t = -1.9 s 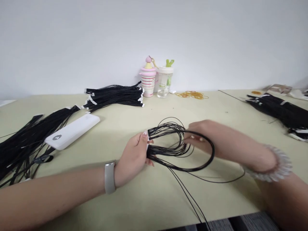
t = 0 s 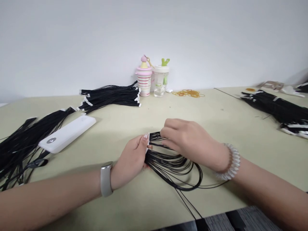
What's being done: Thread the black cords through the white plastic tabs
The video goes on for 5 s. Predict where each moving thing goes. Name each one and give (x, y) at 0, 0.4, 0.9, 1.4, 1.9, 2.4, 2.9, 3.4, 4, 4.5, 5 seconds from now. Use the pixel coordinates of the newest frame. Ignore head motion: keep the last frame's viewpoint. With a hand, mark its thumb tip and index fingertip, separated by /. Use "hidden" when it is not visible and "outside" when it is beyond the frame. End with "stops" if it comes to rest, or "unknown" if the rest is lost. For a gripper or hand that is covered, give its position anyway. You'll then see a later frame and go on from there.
looped black cord bundle with white tabs: (173, 160) (170, 150) (171, 148) (171, 144) (172, 152) (170, 159) (171, 161) (168, 144) (168, 142) (172, 154) (172, 158)
left hand: (151, 135)/(150, 150) (147, 134)/(148, 146) (149, 134)/(148, 145) (148, 133)/(148, 145) (149, 134)/(150, 149) (150, 135)/(152, 150) (152, 136)/(153, 150) (144, 132)/(144, 143) (142, 131)/(145, 142) (148, 132)/(148, 148) (148, 132)/(148, 148)
right hand: (164, 140)/(171, 140) (170, 165)/(190, 168) (159, 157)/(164, 166) (185, 140)/(191, 147) (177, 118)/(174, 113) (161, 139)/(162, 145) (159, 140)/(160, 145) (180, 140)/(194, 133) (197, 129)/(198, 133) (191, 111)/(185, 100) (177, 137)/(170, 139)

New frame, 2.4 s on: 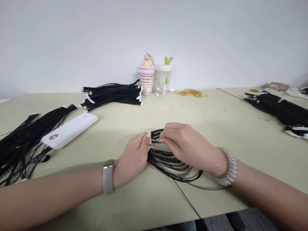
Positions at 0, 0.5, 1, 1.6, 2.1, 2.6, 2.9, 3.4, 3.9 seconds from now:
looped black cord bundle with white tabs: (173, 159) (173, 161) (171, 144) (171, 142) (175, 154) (175, 158) (175, 159) stops
left hand: (153, 135)/(155, 149) (155, 135)/(155, 149) (147, 131)/(146, 142) (145, 130)/(147, 141) (151, 132)/(151, 148) (151, 131)/(151, 148) (151, 133)/(150, 148) (152, 133)/(151, 149) (153, 135)/(150, 150)
right hand: (164, 139)/(164, 145) (162, 139)/(163, 145) (183, 140)/(198, 134) (200, 129)/(201, 134) (197, 111)/(191, 100) (181, 137)/(174, 139) (170, 141)/(169, 144) (173, 142)/(168, 147) (173, 142)/(173, 148)

